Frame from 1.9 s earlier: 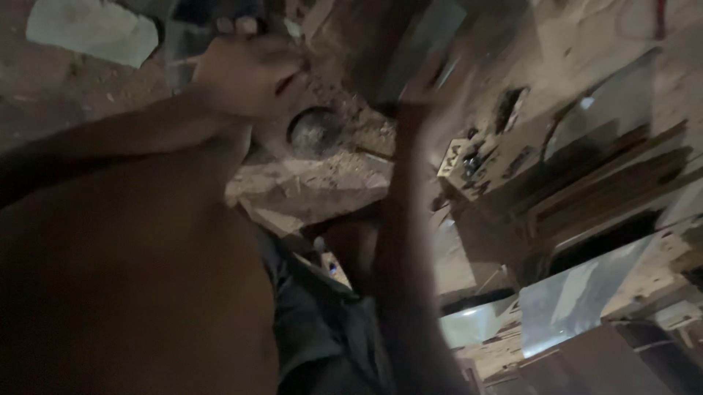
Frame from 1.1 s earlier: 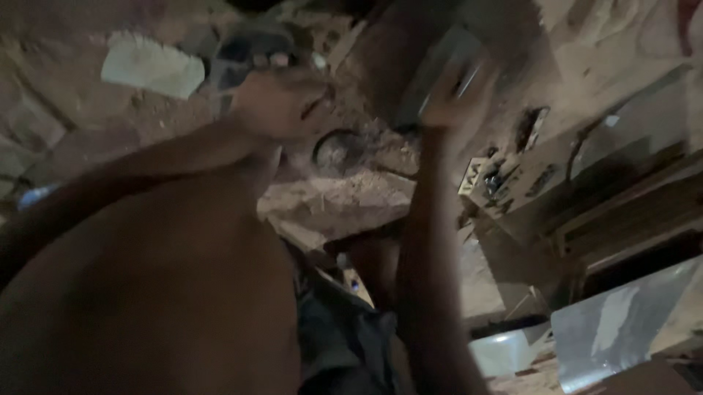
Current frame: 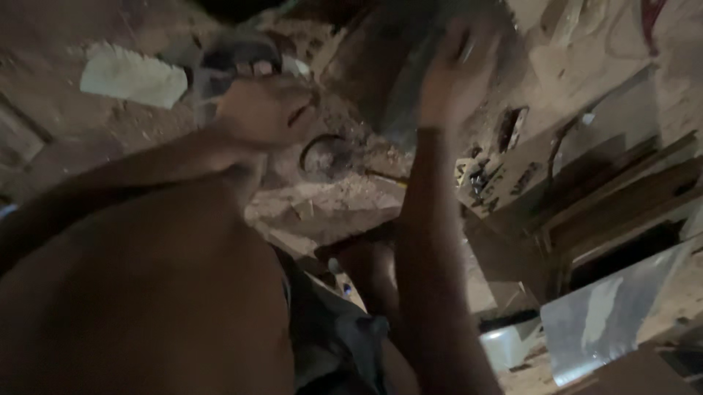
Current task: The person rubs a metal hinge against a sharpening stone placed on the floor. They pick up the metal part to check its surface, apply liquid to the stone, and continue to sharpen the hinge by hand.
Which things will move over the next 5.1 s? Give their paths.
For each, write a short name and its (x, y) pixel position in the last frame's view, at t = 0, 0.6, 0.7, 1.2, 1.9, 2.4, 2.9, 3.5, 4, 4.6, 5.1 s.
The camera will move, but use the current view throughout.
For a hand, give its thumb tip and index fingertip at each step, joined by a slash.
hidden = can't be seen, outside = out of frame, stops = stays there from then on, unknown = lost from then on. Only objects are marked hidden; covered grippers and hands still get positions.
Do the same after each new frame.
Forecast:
metal hinge-like blade holder: (465, 46) (430, 113) (409, 147) (436, 123) (518, 109) hidden hidden outside outside (518, 159) (476, 166)
left hand: (314, 113)/(307, 103) (309, 111)/(302, 106) (309, 111)/(304, 106) (313, 111)/(304, 106) (316, 105)/(316, 100) (316, 103)/(312, 98) (311, 107)/(310, 102) (316, 103)/(314, 98) (316, 108)/(319, 92) (311, 111)/(309, 99) (303, 108)/(310, 100)
right hand: (441, 62)/(461, 51) (421, 100)/(429, 102) (414, 116)/(419, 120) (440, 99)/(443, 101) (548, 60)/outside outside outside outside outside (534, 161)/(556, 154) (493, 162)/(486, 144)

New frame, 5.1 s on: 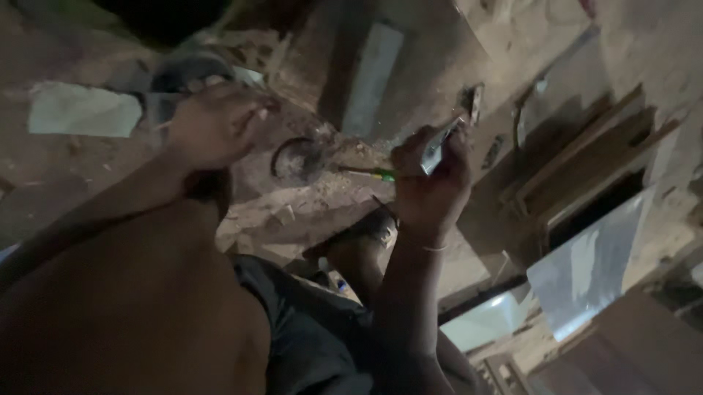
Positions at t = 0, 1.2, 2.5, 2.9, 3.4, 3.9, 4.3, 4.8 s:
metal hinge-like blade holder: (438, 146) (404, 168) (397, 170) (395, 162) (417, 145) (374, 120) (376, 119) (394, 104)
left hand: (263, 114)/(268, 105) (248, 115)/(244, 110) (249, 115)/(243, 112) (250, 115)/(247, 109) (253, 113)/(258, 104) (255, 111)/(252, 107) (257, 113)/(253, 113) (260, 110)/(255, 107)
right hand: (453, 140)/(445, 124) (407, 138)/(375, 131) (424, 145)/(365, 124) (439, 149)/(373, 122) (407, 134)/(387, 104) (370, 126)/(392, 101) (372, 116)/(396, 97) (382, 82)/(408, 67)

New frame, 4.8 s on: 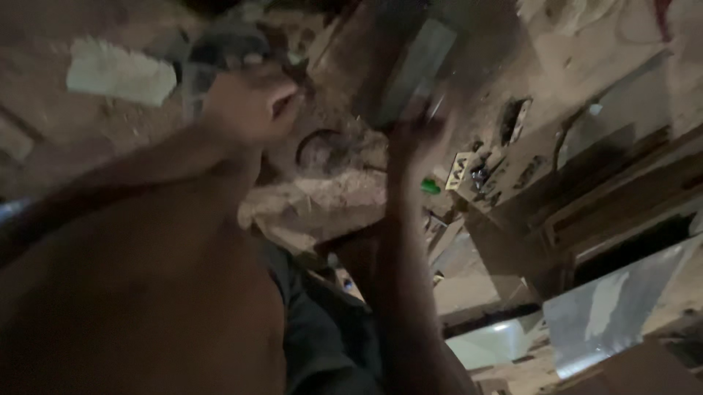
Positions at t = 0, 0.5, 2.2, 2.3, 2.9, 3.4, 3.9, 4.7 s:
metal hinge-like blade holder: (433, 110) (455, 49) (455, 63) (411, 131) (474, 22) (455, 60) (403, 141) (407, 138)
right hand: (424, 85)/(454, 73) (440, 44)/(456, 40) (448, 63)/(476, 54) (423, 104)/(423, 108) (453, 29)/(479, 19) (443, 59)/(469, 42) (416, 114)/(419, 107) (419, 111)/(416, 111)

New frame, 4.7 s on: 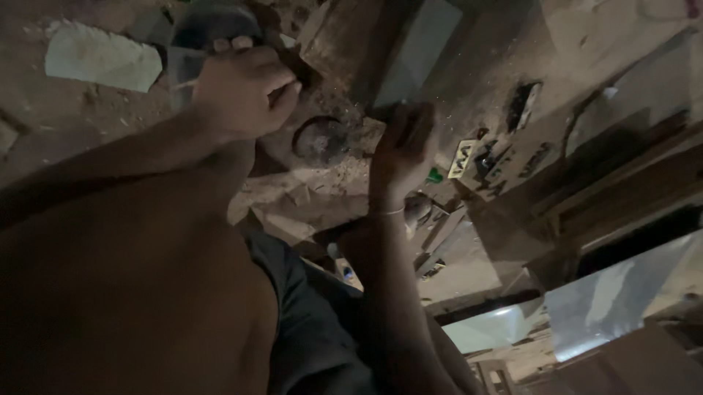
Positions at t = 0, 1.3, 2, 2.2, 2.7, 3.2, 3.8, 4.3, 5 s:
metal hinge-like blade holder: (409, 123) (462, 40) (432, 98) (443, 69) (403, 131) (444, 76) (439, 83) (410, 123) hidden
right hand: (422, 94)/(419, 94) (445, 38)/(470, 25) (425, 76)/(437, 74) (427, 71)/(438, 62) (415, 95)/(418, 82) (448, 39)/(481, 28) (427, 82)/(423, 85) (413, 95)/(426, 94) outside

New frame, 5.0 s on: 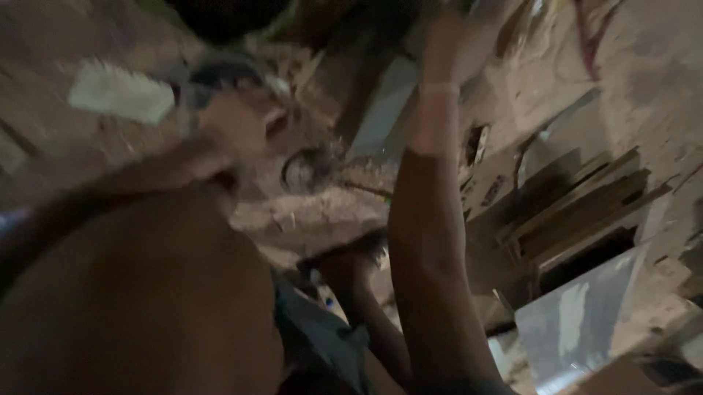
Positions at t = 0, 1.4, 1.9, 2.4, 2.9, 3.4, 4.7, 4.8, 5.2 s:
metal hinge-like blade holder: hidden (406, 138) (404, 143) (423, 105) (441, 73) (423, 105) (404, 130) (436, 77) (424, 91)
left hand: (283, 134)/(273, 119) (291, 110)/(287, 104) (290, 116)/(282, 116) (289, 126)/(283, 116) (285, 124)/(278, 121) (285, 123)/(278, 121) (286, 121)/(285, 112) stops
right hand: outside (395, 136)/(421, 120) (390, 143)/(429, 129) (417, 102)/(450, 88) (421, 78)/(444, 59) (409, 104)/(451, 100) (401, 124)/(437, 107) (416, 91)/(452, 68) (411, 100)/(452, 86)

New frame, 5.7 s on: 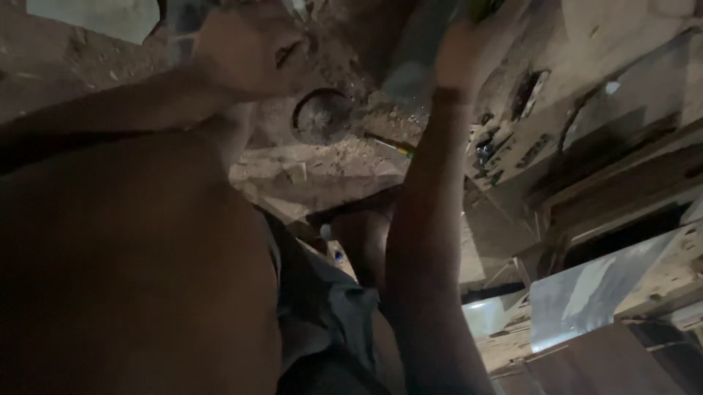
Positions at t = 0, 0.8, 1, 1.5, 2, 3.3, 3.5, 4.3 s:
metal hinge-like blade holder: (485, 8) outside (432, 97) (467, 42) outside (427, 133) (454, 102) hidden
left hand: (300, 63)/(289, 46) (307, 55)/(292, 45) (305, 46)/(293, 43) (301, 51)/(294, 46) (306, 54)/(291, 42) (308, 45)/(303, 39) (309, 45)/(304, 40) (309, 39)/(309, 33)
right hand: (466, 12)/outside (463, 10)/outside (433, 70)/(477, 52) (453, 34)/(512, 15) (465, 16)/outside (422, 120)/(429, 117) (446, 89)/(458, 82) outside

